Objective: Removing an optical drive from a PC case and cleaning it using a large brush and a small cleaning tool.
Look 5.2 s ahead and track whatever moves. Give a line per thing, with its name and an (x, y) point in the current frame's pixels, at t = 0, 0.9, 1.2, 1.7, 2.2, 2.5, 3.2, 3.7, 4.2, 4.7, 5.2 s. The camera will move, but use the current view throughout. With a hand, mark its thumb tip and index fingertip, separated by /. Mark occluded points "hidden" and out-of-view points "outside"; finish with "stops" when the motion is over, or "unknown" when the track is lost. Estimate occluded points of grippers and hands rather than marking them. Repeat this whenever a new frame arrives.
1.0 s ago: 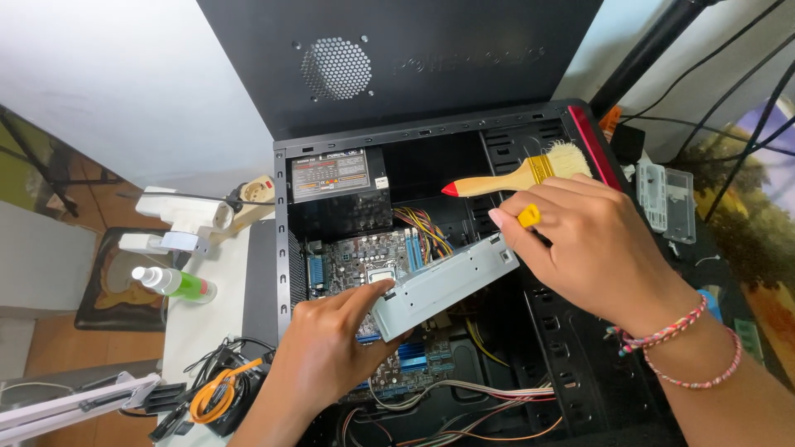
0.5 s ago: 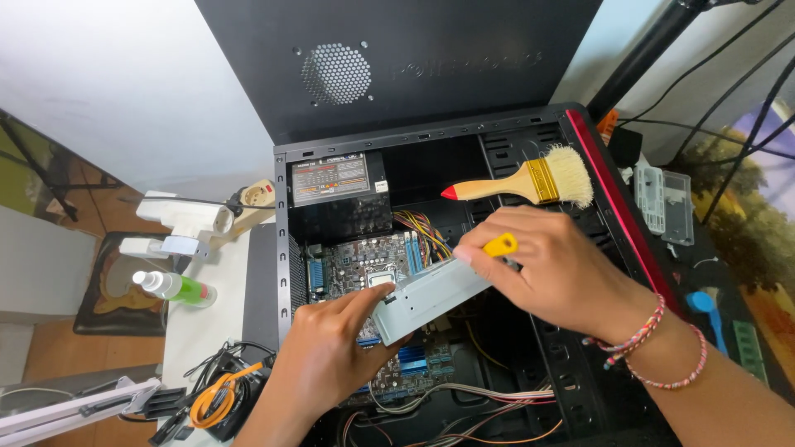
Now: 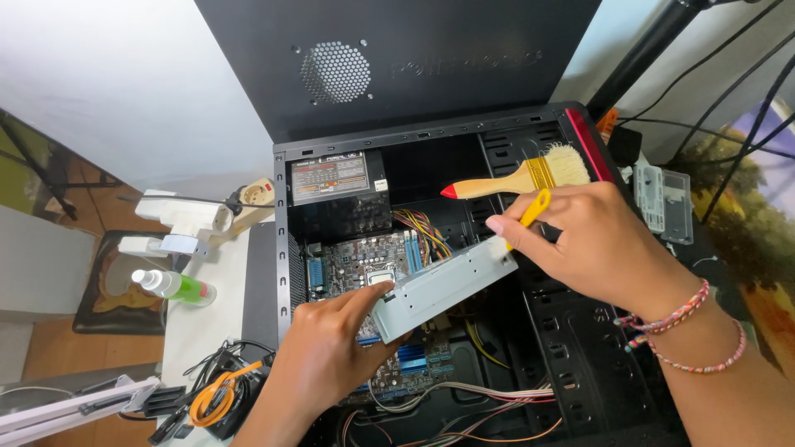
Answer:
silver optical drive: (443, 288) (440, 286) (439, 283) (434, 285) (429, 297) (445, 288) (447, 291) (436, 290) (466, 312) (536, 333) (543, 337)
small yellow-handled brush: (522, 221) (529, 226) (517, 229) (502, 230) (471, 265) (556, 179) (542, 155) (550, 161) stops
left hand: (396, 343)/(387, 284) (399, 335)/(384, 280) (406, 329)/(385, 280) (411, 328)/(390, 279) (417, 332)/(394, 289) (410, 336)/(388, 283) (412, 335)/(386, 285) (391, 326)/(371, 275) (382, 357)/(409, 326) (473, 378)/(479, 362) (496, 385)/(535, 366)
right hand: (500, 232)/(526, 239) (501, 234)/(516, 239) (492, 237)/(512, 242) (477, 234)/(490, 243) (448, 286)/(442, 285) (533, 180)/(525, 212) (552, 162)/(544, 150) (500, 285)/(470, 222) (540, 200)/(488, 197) (545, 277)/(530, 249) (552, 291)/(548, 264)

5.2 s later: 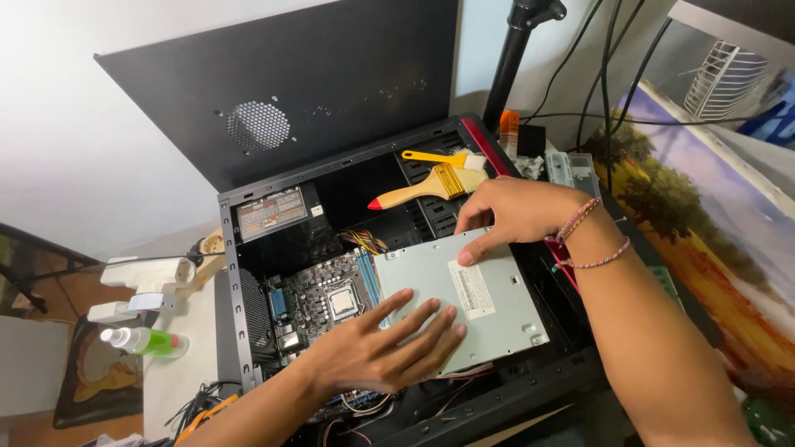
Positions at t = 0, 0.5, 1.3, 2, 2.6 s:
silver optical drive: (458, 302) (484, 306) (482, 301) stops
left hand: (435, 353)/(460, 328) (461, 369)/(480, 332) (441, 409)/(417, 243) (449, 385)/(429, 245) (449, 370)/(421, 234)
right hand: (464, 263)/(466, 244) (467, 251)/(476, 243) (476, 246)/(485, 230) (478, 240)/(492, 225) (459, 225)/(466, 219)

